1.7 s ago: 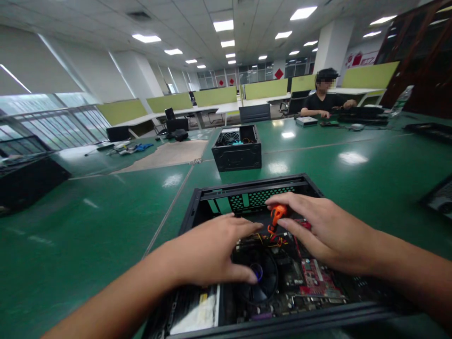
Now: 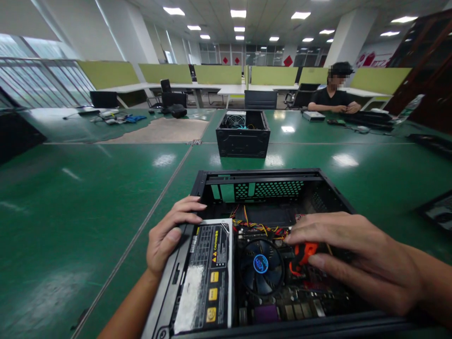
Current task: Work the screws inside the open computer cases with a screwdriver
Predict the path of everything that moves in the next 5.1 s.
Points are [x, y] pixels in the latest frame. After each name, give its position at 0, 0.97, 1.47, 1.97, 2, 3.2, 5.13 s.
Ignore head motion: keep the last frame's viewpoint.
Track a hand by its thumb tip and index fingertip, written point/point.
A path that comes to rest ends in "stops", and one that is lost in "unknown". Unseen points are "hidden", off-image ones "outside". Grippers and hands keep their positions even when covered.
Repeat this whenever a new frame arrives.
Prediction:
orange and black screwdriver: [302, 255] [256, 294] [248, 294] [416, 317] [413, 311] [296, 190] [273, 205]
open black computer case with red graphics card: [263, 256] [263, 256] [263, 256] [276, 263] [277, 261] [245, 170] [249, 244]
left hand: [180, 231]/[201, 225] [182, 233]/[202, 226] [182, 231]/[201, 225] outside/[164, 269] [203, 321]/[170, 256] [205, 188]/[199, 180] unknown
right hand: [320, 261]/[290, 247] [268, 302]/[239, 291] [251, 314]/[236, 301] [385, 306]/[384, 264] [371, 294]/[366, 253] [284, 195]/[286, 189] [279, 209]/[261, 195]

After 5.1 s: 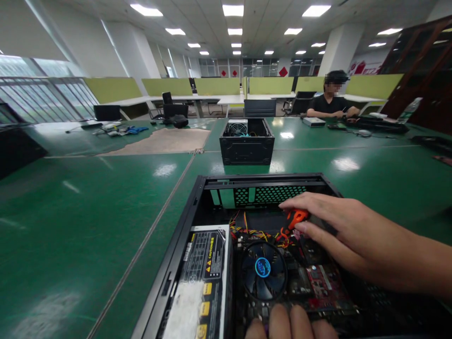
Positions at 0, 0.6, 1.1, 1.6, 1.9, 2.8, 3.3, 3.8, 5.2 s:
orange and black screwdriver: [295, 219] [324, 267] [312, 272] [258, 294] [249, 300] [253, 226] [263, 214] hidden [275, 232]
open black computer case with red graphics card: [263, 264] [263, 264] [263, 264] [263, 264] [263, 264] [263, 264] [263, 264] [274, 237] [265, 175]
right hand: [303, 224]/[280, 208] [338, 274]/[307, 252] [327, 283]/[299, 266] [279, 314]/[242, 297] [270, 315]/[236, 304] [255, 236]/[243, 232] [295, 240]/[268, 231] [281, 282]/[272, 261] [271, 235]/[275, 230]

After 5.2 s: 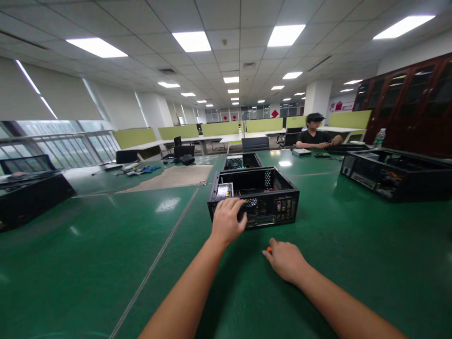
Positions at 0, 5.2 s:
orange and black screwdriver: [270, 250] [224, 288]
open black computer case with red graphics card: [254, 198] [233, 287]
left hand: [247, 217]/[247, 208] outside
right hand: [266, 252]/[271, 249] [232, 288]/[211, 287]

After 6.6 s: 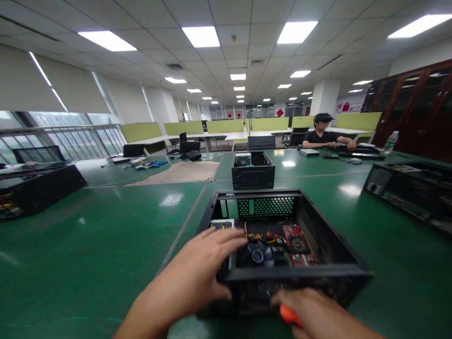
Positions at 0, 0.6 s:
open black computer case with red graphics card: [272, 250] [253, 196]
left hand: [223, 283]/[244, 238] [258, 263]/[257, 258]

